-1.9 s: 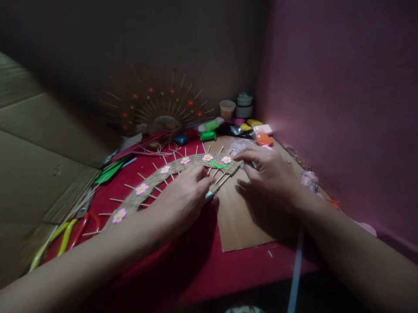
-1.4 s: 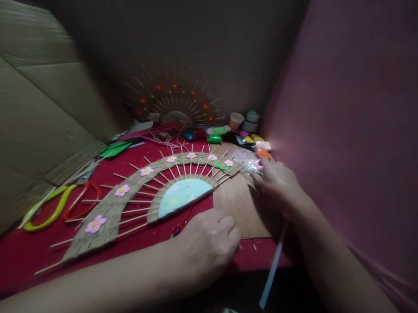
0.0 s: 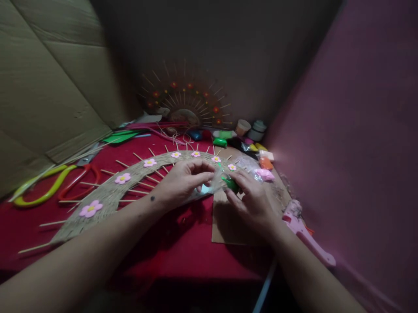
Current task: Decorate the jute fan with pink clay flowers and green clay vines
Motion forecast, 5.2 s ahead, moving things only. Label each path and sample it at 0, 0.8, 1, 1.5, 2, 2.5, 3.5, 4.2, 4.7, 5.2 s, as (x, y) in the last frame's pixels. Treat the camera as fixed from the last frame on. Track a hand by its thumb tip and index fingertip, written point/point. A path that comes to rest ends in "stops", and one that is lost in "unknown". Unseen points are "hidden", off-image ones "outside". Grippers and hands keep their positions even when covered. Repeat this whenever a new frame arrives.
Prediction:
clear plastic bag of green clay: (229, 183) (226, 188) (229, 188) (227, 193) (229, 198) (233, 197) (232, 192) (234, 198) (234, 199) (236, 202)
left hand: (216, 176)/(218, 175) (218, 184)/(215, 184) (220, 186)/(219, 191) (226, 196)/(225, 200) (221, 198)/(221, 201) (219, 196)/(226, 193) (220, 193)/(227, 184) (225, 196)/(226, 200) (225, 197)/(217, 204) (223, 200)/(225, 206)
right hand: (228, 188)/(221, 177) (229, 199)/(220, 187) (229, 198)/(220, 184) (225, 207)/(222, 170) (225, 210)/(223, 169) (223, 211)/(221, 172) (230, 185)/(230, 185) (227, 191)/(228, 187) (228, 193)/(226, 188) (227, 196)/(223, 187)

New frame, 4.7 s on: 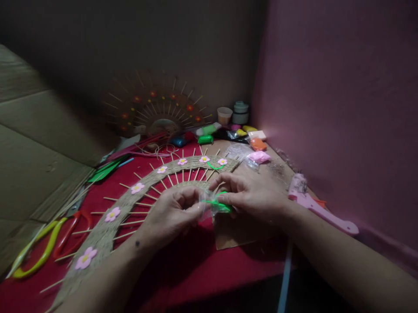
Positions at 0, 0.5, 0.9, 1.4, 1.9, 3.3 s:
clear plastic bag of green clay: (219, 203) (223, 206) (224, 208) (236, 177) hidden hidden
small piece of green clay: hidden hidden (210, 207) (194, 185) (208, 195) hidden
left hand: (212, 203)/(207, 214) (212, 206)/(218, 210) (211, 210)/(209, 218) (198, 187)/(197, 186) (211, 200)/(203, 197) (224, 245)/(230, 245)
right hand: (213, 198)/(211, 193) (208, 206)/(207, 193) (216, 214)/(205, 191) (240, 174)/(233, 167) (216, 175)/(210, 179) (209, 175)/(211, 177)

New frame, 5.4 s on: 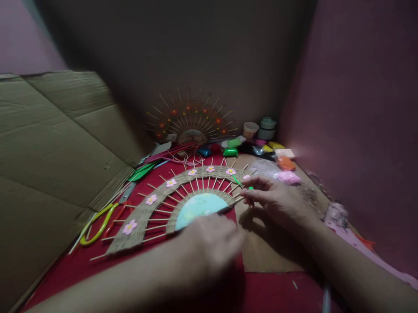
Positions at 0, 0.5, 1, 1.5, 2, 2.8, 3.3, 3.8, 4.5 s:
small piece of green clay: (251, 189) (265, 177) (265, 178) (257, 177) hidden hidden hidden hidden hidden
right hand: (244, 192)/(243, 185) (264, 175)/(263, 171) (263, 177)/(264, 174) (257, 177)/(252, 173) (264, 217)/(252, 215) (269, 246)/(259, 218) (270, 254)/(256, 223) (266, 254)/(261, 222) (261, 262)/(263, 219)

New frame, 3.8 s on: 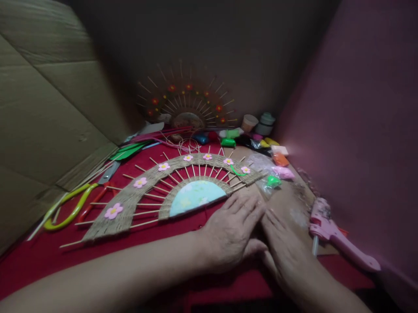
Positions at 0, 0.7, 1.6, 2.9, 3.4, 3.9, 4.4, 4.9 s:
left hand: (272, 254)/(266, 210) (274, 258)/(271, 202) (269, 241)/(260, 199) (268, 240)/(250, 199) (275, 270)/(262, 215) (268, 256)/(255, 209) (265, 267)/(256, 214) (274, 250)/(261, 202)
right hand: (261, 241)/(263, 212) (257, 249)/(266, 209) (274, 232)/(268, 197) (259, 236)/(262, 205) (255, 239)/(259, 208) (254, 230)/(260, 202) (254, 236)/(259, 205) (250, 231)/(256, 200)

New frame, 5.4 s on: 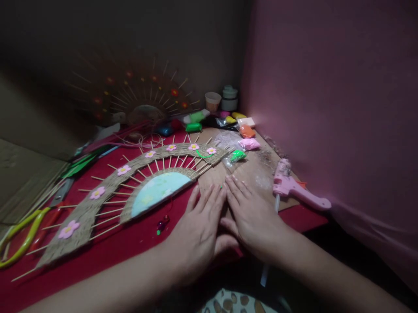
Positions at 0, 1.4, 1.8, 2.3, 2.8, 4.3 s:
left hand: (239, 239)/(228, 188) (236, 224)/(223, 186) (230, 221)/(218, 184) (238, 229)/(227, 188) (235, 237)/(226, 194) (214, 208)/(206, 169)
right hand: (217, 215)/(222, 183) (218, 210)/(229, 177) (221, 206)/(232, 174) (221, 212)/(232, 179) (224, 213)/(235, 178) (223, 210)/(236, 174)

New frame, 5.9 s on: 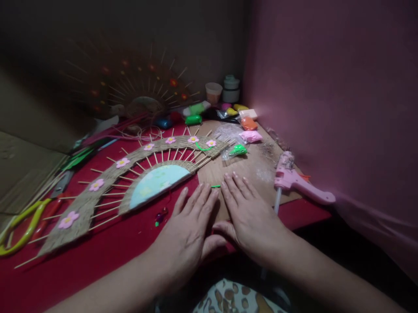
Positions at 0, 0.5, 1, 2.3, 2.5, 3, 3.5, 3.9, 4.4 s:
small piece of green clay: (216, 186) (224, 179) (208, 183) (225, 179) (218, 180) (220, 180) (222, 181) (222, 184) (222, 180)
left hand: (226, 234)/(218, 191) (222, 209)/(214, 171) (242, 227)/(232, 183) (223, 215)/(216, 175) (229, 216)/(218, 176) (227, 216)/(218, 178) (222, 217)/(214, 176) (229, 235)/(221, 190) (218, 217)/(211, 178)
right hand: (209, 219)/(220, 180) (223, 203)/(235, 167) (219, 209)/(227, 175) (226, 206)/(238, 171) (211, 207)/(220, 172) (210, 204)/(221, 170) (222, 208)/(233, 171) (220, 214)/(230, 177) (224, 206)/(236, 170)

